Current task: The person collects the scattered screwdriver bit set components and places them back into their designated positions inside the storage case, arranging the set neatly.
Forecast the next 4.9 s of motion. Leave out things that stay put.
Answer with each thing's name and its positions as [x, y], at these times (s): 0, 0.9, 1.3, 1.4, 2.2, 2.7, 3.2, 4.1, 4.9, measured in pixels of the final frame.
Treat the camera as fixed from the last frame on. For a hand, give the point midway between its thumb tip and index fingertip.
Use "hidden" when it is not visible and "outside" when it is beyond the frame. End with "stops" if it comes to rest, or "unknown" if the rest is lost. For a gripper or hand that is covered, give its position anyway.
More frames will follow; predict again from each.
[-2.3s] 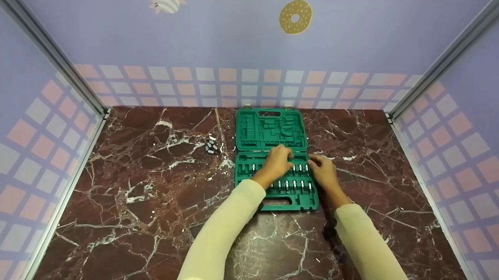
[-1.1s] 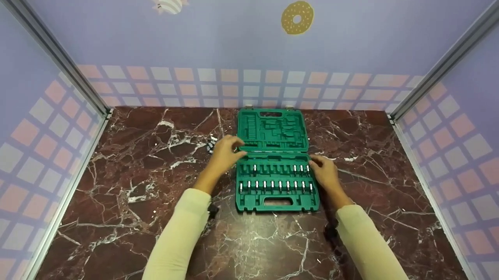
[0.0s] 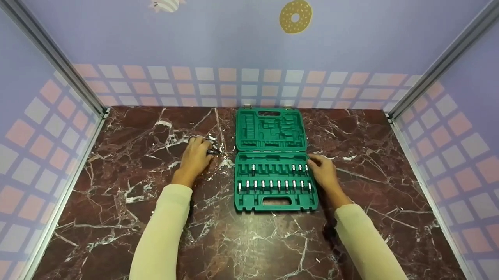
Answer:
silver and black bit socket: hidden hidden [212, 155] [214, 155] [228, 156] [244, 157] [262, 160] [285, 164] [288, 167]
left hand: [209, 149] [210, 152] [212, 152] [214, 152] [228, 153] [243, 152] [263, 154] [286, 160] [288, 161]

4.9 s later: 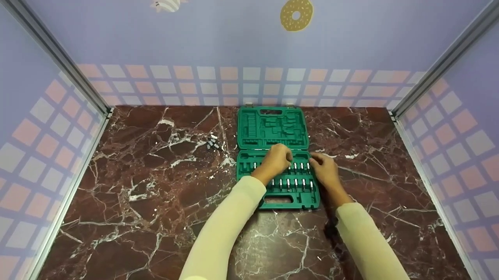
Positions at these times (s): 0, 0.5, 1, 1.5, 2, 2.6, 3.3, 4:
left hand: [289, 159] [288, 157] [286, 156] [274, 149] [249, 146] [224, 147] [216, 144] [219, 144]

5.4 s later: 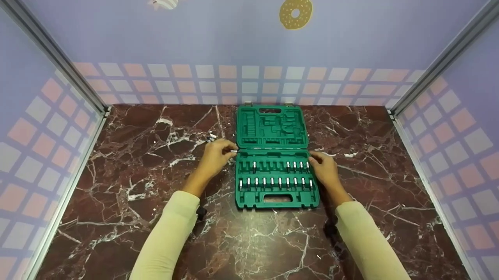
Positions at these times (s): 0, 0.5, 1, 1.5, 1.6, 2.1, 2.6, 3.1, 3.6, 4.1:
silver and black bit socket: [233, 151] [247, 154] [263, 156] [276, 160] [278, 161] [281, 163] stops
left hand: [234, 148] [249, 149] [265, 152] [277, 156] [279, 157] [283, 159] [281, 159] [280, 157] [280, 156] [275, 153]

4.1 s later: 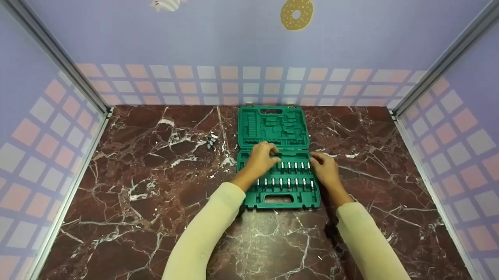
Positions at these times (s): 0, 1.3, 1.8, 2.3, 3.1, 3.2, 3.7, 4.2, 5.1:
silver and black bit socket: hidden hidden hidden hidden hidden hidden hidden [204, 150] [222, 151]
left hand: [276, 153] [234, 148] [216, 149] [209, 147] [204, 144] [203, 144] [203, 148] [204, 148] [222, 146]

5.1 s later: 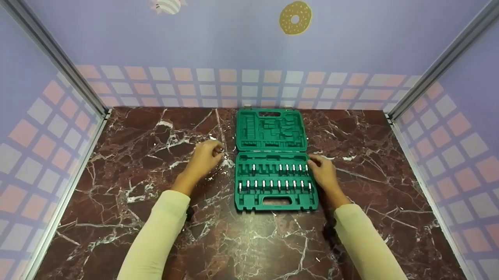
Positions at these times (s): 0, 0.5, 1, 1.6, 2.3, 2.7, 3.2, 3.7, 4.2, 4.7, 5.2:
silver and black bit socket: [221, 152] [237, 154] [255, 158] [271, 163] [274, 167] stops
left hand: [221, 148] [237, 150] [256, 155] [272, 161] [275, 162] [274, 160] [273, 160] [272, 158] [261, 153] [233, 149] [210, 144]

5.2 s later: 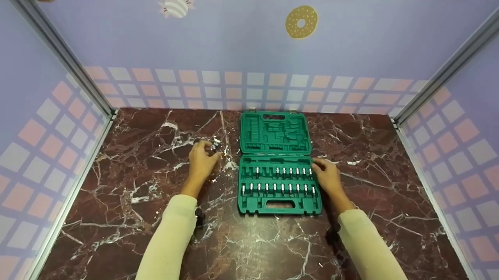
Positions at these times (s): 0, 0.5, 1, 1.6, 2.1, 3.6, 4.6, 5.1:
silver and black bit socket: hidden hidden hidden hidden [212, 147] [252, 157] [271, 167] [272, 171]
left hand: [214, 146] [213, 143] [213, 144] [209, 145] [210, 143] [251, 153] [270, 165] [271, 165]

